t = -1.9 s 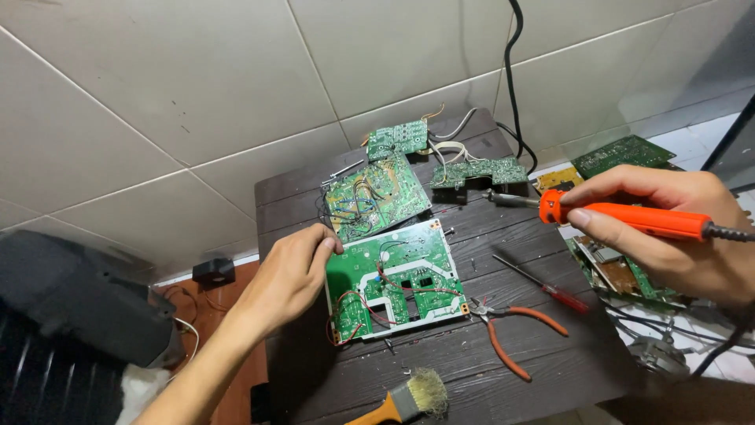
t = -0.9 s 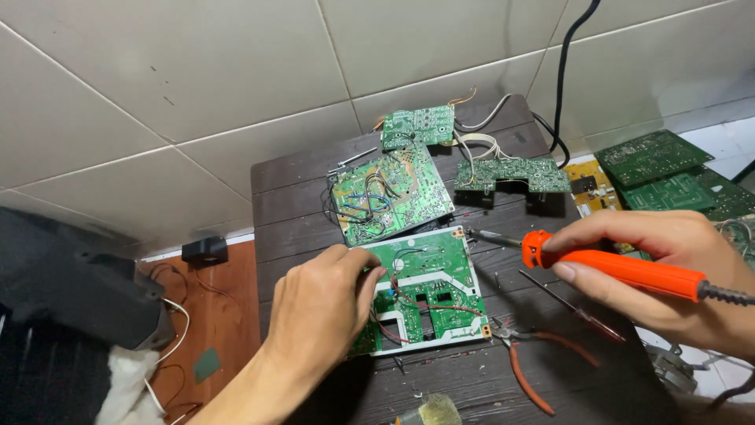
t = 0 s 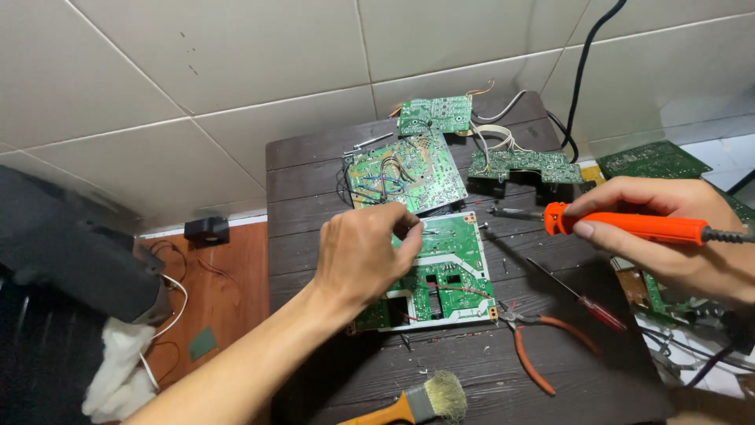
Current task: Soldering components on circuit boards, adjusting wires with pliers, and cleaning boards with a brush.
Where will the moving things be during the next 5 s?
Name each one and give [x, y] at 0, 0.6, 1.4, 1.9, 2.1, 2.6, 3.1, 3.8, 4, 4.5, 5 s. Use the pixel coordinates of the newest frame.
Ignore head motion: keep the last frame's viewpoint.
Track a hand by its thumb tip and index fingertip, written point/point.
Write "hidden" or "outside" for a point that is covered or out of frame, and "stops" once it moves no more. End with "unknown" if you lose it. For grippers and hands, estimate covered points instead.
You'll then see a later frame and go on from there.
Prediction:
orange soldering iron: [604, 223] [592, 237] [592, 233] [592, 234] [590, 234] [589, 233] [589, 232] stops
right hand: [584, 229]/[571, 220] [573, 242]/[561, 239] [574, 237]/[557, 233] [575, 237]/[557, 234] [573, 238]/[556, 235] [573, 238]/[556, 235] [573, 236]/[556, 235] [569, 228]/[554, 225] stops

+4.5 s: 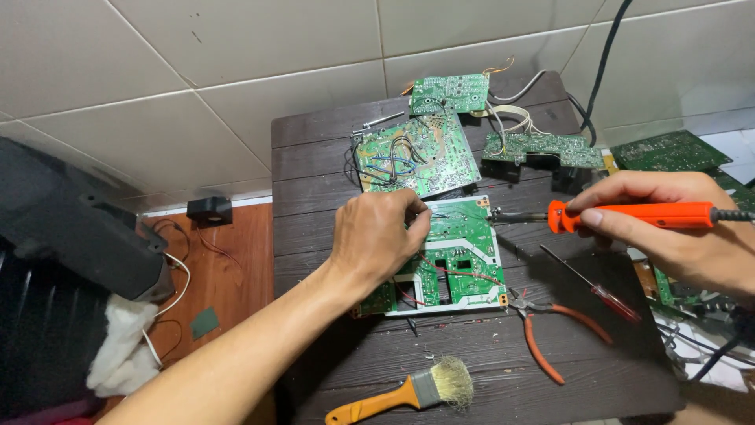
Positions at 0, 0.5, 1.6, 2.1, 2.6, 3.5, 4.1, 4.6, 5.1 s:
orange soldering iron: [608, 216] [607, 215] [624, 207] [613, 211] [613, 204] [611, 205] [613, 205] [615, 210] [610, 212]
left hand: [423, 208]/[416, 216] [428, 209]/[421, 216] [424, 202]/[420, 208] [427, 209]/[424, 213] [435, 200]/[417, 202] [406, 196]/[416, 202] [402, 202]/[412, 206] [419, 200]/[419, 198] [429, 193]/[417, 192]
right hand: [588, 216]/[571, 213] [588, 216]/[573, 213] [604, 205]/[585, 202] [597, 211]/[579, 212] [596, 205]/[579, 202] [594, 205]/[577, 201] [595, 205]/[581, 199] [597, 214]/[580, 207] [595, 215]/[577, 211]

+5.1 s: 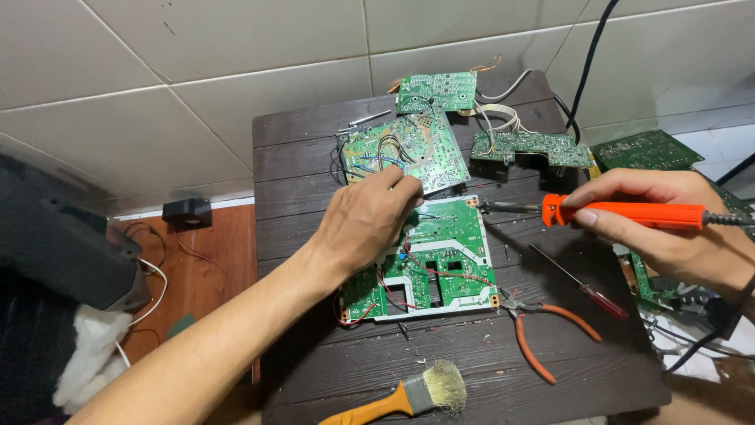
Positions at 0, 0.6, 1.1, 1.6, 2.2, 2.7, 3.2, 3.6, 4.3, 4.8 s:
orange soldering iron: [600, 213] [601, 212] [601, 212] [597, 209] [599, 210] [601, 209] [601, 209] [602, 208] [603, 206] [610, 199]
left hand: [420, 194]/[407, 194] [418, 198]/[403, 204] [416, 200]/[404, 205] [419, 201]/[401, 206] [417, 204]/[400, 207] [417, 201]/[401, 207] [415, 200]/[402, 207] [418, 201]/[406, 202] [418, 197]/[407, 201] [425, 171]/[417, 179]
right hand: [586, 215]/[568, 211] [586, 217]/[569, 212] [585, 216]/[567, 210] [581, 213]/[566, 206] [583, 213]/[565, 206] [583, 211]/[567, 205] [583, 212]/[568, 206] [585, 210]/[568, 205] [586, 208]/[569, 200] [596, 199]/[577, 195]

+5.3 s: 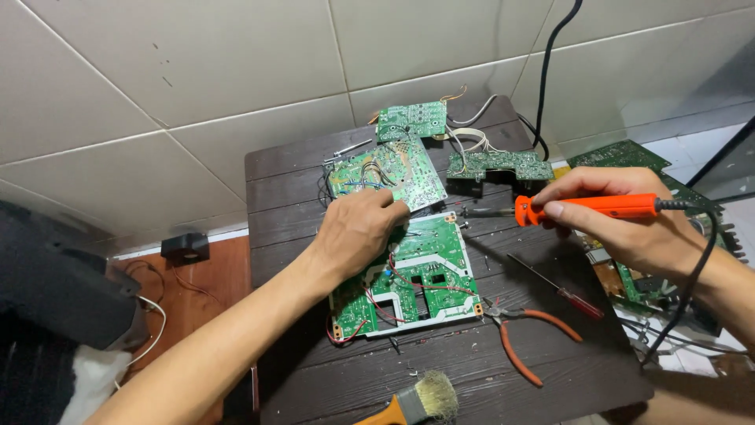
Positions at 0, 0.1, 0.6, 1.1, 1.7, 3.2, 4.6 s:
orange soldering iron: [565, 209] [565, 209] [553, 205] [550, 203] [550, 203] [548, 210] [546, 220]
left hand: [392, 206]/[389, 216] [394, 208]/[388, 218] [399, 208]/[390, 214] [391, 202]/[393, 210] [391, 203]/[395, 213] [414, 197]/[403, 219] [382, 200]/[365, 233]
right hand: [551, 209]/[536, 207] [551, 210]/[537, 208] [539, 201]/[529, 206] [535, 201]/[524, 203] [534, 201]/[523, 203] [532, 211]/[521, 210] [535, 225]/[522, 221]

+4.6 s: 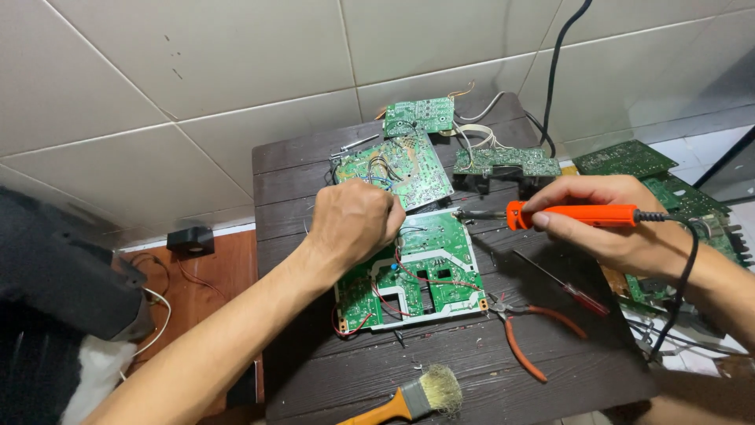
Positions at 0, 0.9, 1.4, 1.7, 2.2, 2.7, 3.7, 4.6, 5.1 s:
left hand: [389, 194]/[371, 226] [403, 190]/[379, 216] [402, 195]/[381, 221] [401, 201]/[382, 218] [410, 192]/[396, 198] [399, 189]/[389, 196] [401, 192]/[389, 199] stops

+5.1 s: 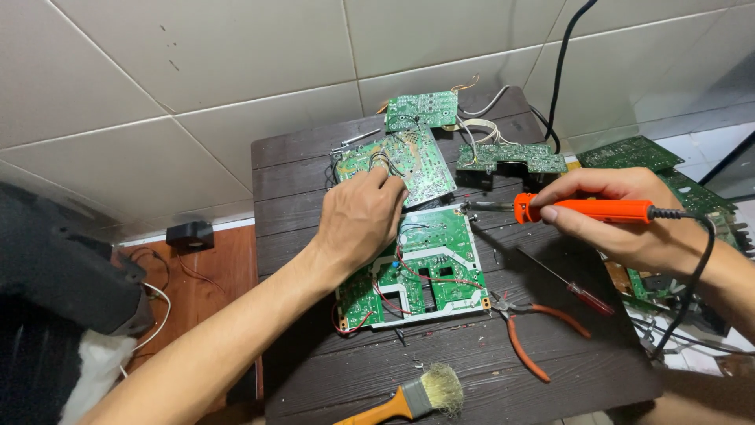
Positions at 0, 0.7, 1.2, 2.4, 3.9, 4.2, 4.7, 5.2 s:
right hand: [552, 215]/[537, 211] [553, 217]/[538, 213] [555, 204]/[540, 203] [554, 212]/[540, 210] [545, 229]/[526, 226] stops

